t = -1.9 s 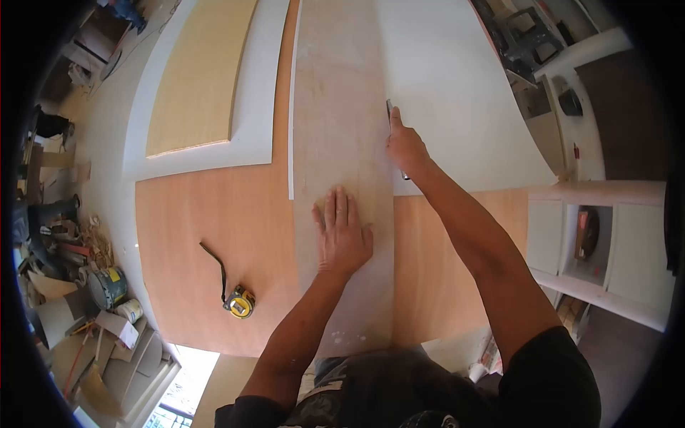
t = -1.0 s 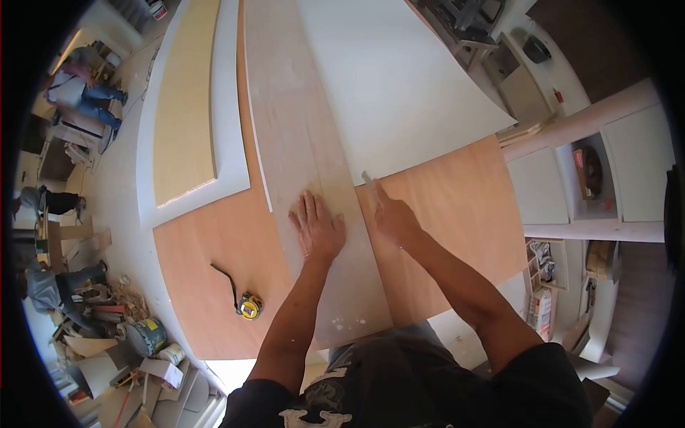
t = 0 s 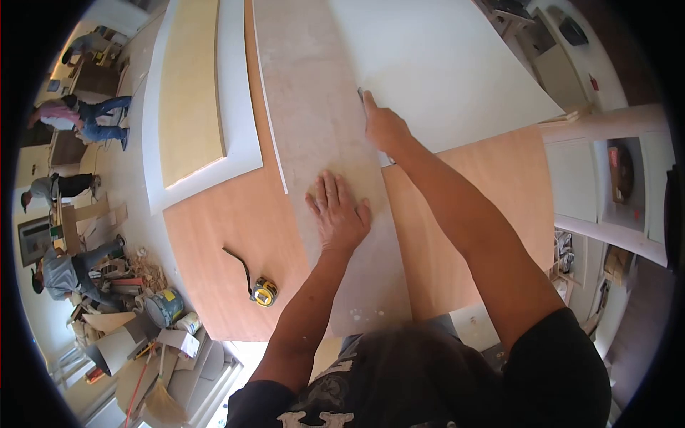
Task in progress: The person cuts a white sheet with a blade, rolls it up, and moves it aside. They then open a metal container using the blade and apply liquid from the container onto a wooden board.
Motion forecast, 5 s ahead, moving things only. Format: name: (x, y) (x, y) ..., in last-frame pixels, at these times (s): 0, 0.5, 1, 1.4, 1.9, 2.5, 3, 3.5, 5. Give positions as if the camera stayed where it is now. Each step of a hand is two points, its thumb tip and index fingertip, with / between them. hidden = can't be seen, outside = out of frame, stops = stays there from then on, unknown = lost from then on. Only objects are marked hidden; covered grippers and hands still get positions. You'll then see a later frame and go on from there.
metal knife blade: (364, 104) (382, 166) (406, 193) (528, 274) (589, 250) (586, 154) (588, 89) (552, 41) outside
left hand: (363, 204)/(337, 179) (363, 202)/(337, 177) (362, 204)/(335, 180) (393, 256)/(364, 247) (376, 245)/(351, 244) (489, 196)/(465, 198) (620, 139)/(612, 123) (570, 62)/(553, 48) outside
right hand: (372, 120)/(372, 95) (394, 193)/(393, 157) (403, 214)/(414, 179) (525, 291)/(537, 264) (589, 259)/(590, 238) (587, 157)/(582, 147) (589, 91)/(584, 87) (563, 46)/(547, 41) outside

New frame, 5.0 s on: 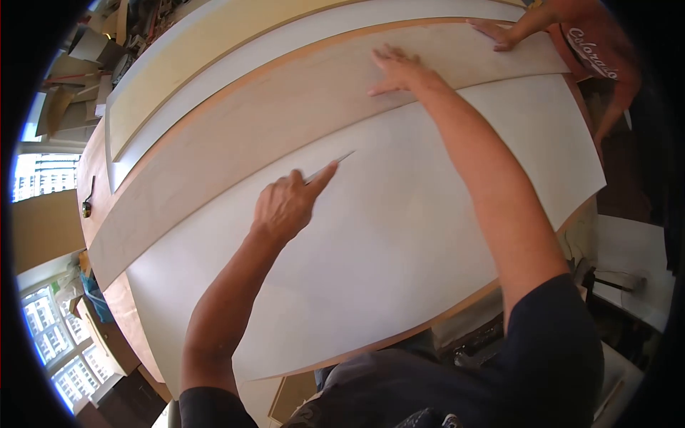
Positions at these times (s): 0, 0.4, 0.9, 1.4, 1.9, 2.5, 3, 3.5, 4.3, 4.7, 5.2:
metal knife blade: (319, 173) (397, 107) (373, 113) (245, 176) (200, 208) (360, 125) (326, 133) (183, 223) (378, 111) (233, 183) (138, 287)
left hand: (302, 191)/(331, 165) (381, 127)/(407, 107) (364, 134)/(386, 111) (228, 192)/(258, 171) (188, 219)/(212, 200) (345, 146)/(373, 120) (309, 155)/(339, 131) (177, 232)/(195, 214) (362, 126)/(392, 109) (218, 198)/(247, 176) (139, 290)/(127, 271)
right hand: (370, 93)/(376, 51) (385, 74)/(400, 44) (383, 57)/(409, 42) (382, 58)/(412, 43) (387, 58)/(416, 43) (385, 56)/(410, 42) (388, 60)/(412, 45) (394, 57)/(417, 44) (389, 57)/(412, 43) (389, 57)/(412, 44) (395, 58)/(415, 40)

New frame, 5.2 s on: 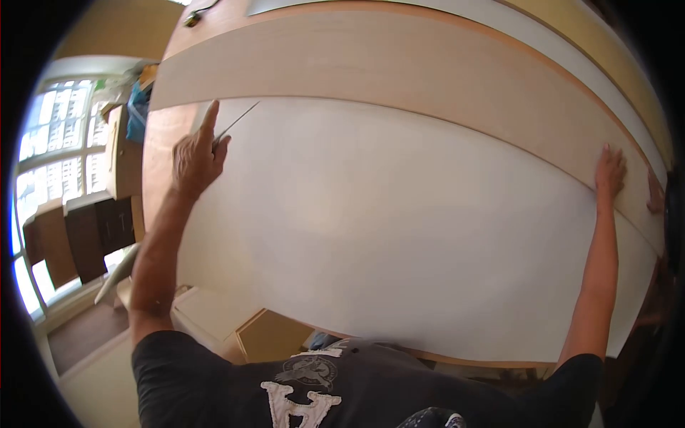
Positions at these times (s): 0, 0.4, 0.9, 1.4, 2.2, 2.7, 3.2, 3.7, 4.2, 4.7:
metal knife blade: (223, 134) (222, 299) (204, 309) (144, 219) (195, 81) (194, 79) (194, 83) (196, 79) (190, 95) (185, 197)
wide white laminate sheet: (401, 219) (401, 219) (418, 201) (398, 216) (383, 228) (377, 234) (411, 29) (412, 95) (460, 286) (490, 260)
left hand: (221, 139)/(223, 105) (221, 293)/(227, 295) (194, 312)/(202, 311) (139, 222)/(144, 216) (179, 88)/(183, 83) (177, 88)/(181, 83) (179, 85)/(182, 81) (179, 86)/(183, 80) (179, 100)/(183, 94) (161, 198)/(181, 202)
right hand: (605, 147)/(622, 148) (427, 314)/(454, 266) (383, 351)/(384, 334) (378, 370)/(378, 361) (374, 420)/(384, 408) outside unknown

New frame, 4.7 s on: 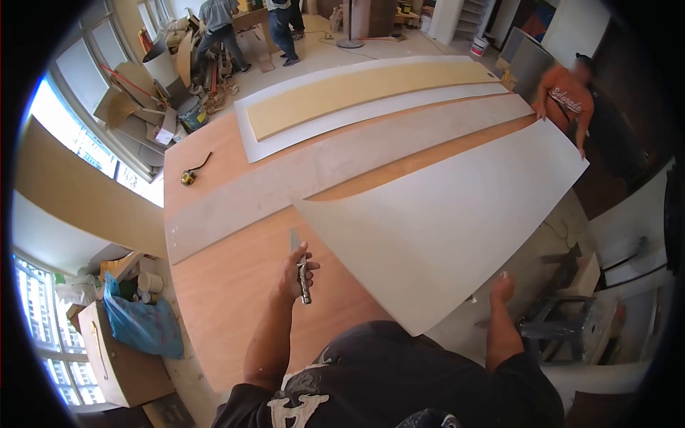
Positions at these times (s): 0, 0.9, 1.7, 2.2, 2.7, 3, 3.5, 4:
metal knife blade: (300, 265) (271, 409) (219, 347) (229, 337) (227, 344) stops
wide white laminate sheet: (460, 214) (438, 216) (461, 219) (471, 206) stops
left hand: (304, 244)/(310, 255) (266, 405)/(267, 406) (220, 358)/(214, 353) (227, 349)/(220, 336) (200, 366)/(197, 345) (190, 359)/(192, 345) (171, 312)/(173, 302) (170, 291)/(172, 285)
right hand: (502, 276)/(503, 276) (431, 214)/(434, 203) (354, 318)/(360, 304) (288, 333)/(302, 317) (245, 352)/(261, 349) (244, 351)/(260, 348) (242, 349)/(260, 346) (236, 338)/(254, 337)

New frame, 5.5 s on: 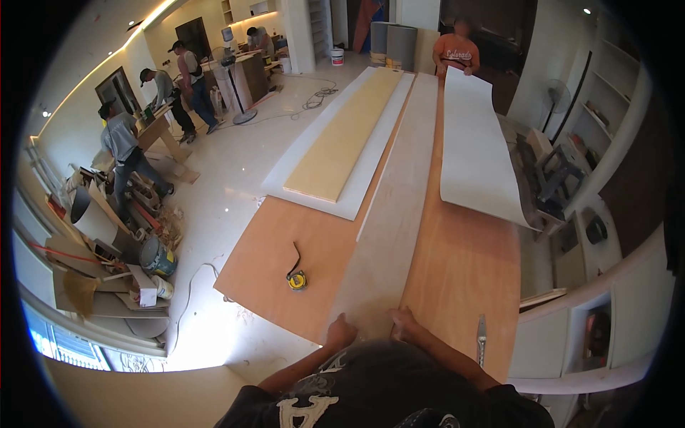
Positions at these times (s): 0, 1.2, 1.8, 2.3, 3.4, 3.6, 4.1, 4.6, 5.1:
long pale plywood plank: (398, 182) (406, 196) (450, 211) (471, 198) (446, 208) (442, 213) stops
narrow white laminate strip: (363, 223) (363, 223) (363, 223) (410, 162) (370, 308) (349, 368) outside outside outside
left hand: (354, 328)/(344, 316) (346, 298)/(347, 312) (405, 290)/(409, 307) (382, 203)/(387, 210) outside outside outside outside outside
right hand: (385, 308)/(385, 306) (406, 296)/(402, 303) (506, 269)/(495, 270) (525, 274)/(515, 279) (468, 301)/(464, 306) (464, 303)/(463, 307) (363, 391)/(371, 385) outside outside

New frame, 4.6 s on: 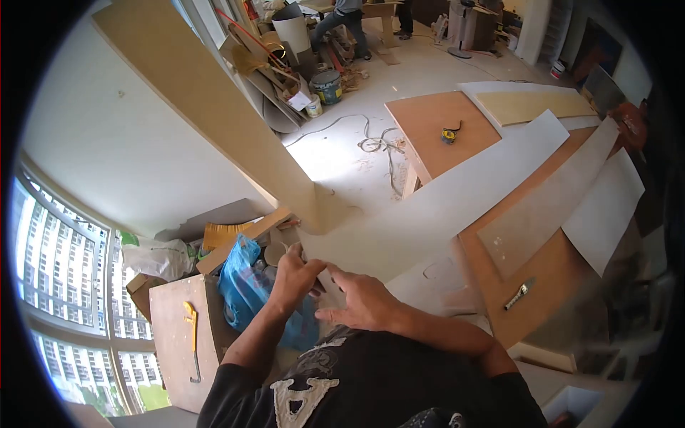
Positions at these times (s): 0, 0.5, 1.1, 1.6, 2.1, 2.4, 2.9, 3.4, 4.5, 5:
narrow white laminate strip: (439, 209) (459, 220) (332, 189) (323, 191) (346, 187) (326, 188) (303, 194) (345, 208) (378, 236) (390, 243)
left hand: (322, 260)/(312, 252) (360, 313)/(396, 269) (324, 218)/(362, 186) (364, 183)/(364, 181) (389, 168)/(391, 165) (363, 206)/(380, 198) (355, 211)/(362, 231) (383, 218)/(381, 242) (359, 242)/(358, 245) (363, 240)/(373, 250)
right hand: (321, 313)/(327, 266) (413, 267)/(403, 248) (369, 229)/(365, 220) (443, 234)/(435, 213) (348, 256)/(357, 254) (350, 249)/(357, 245) (322, 234)/(369, 220) (344, 193)/(371, 205) (389, 201)/(396, 230) (430, 294)/(431, 293)

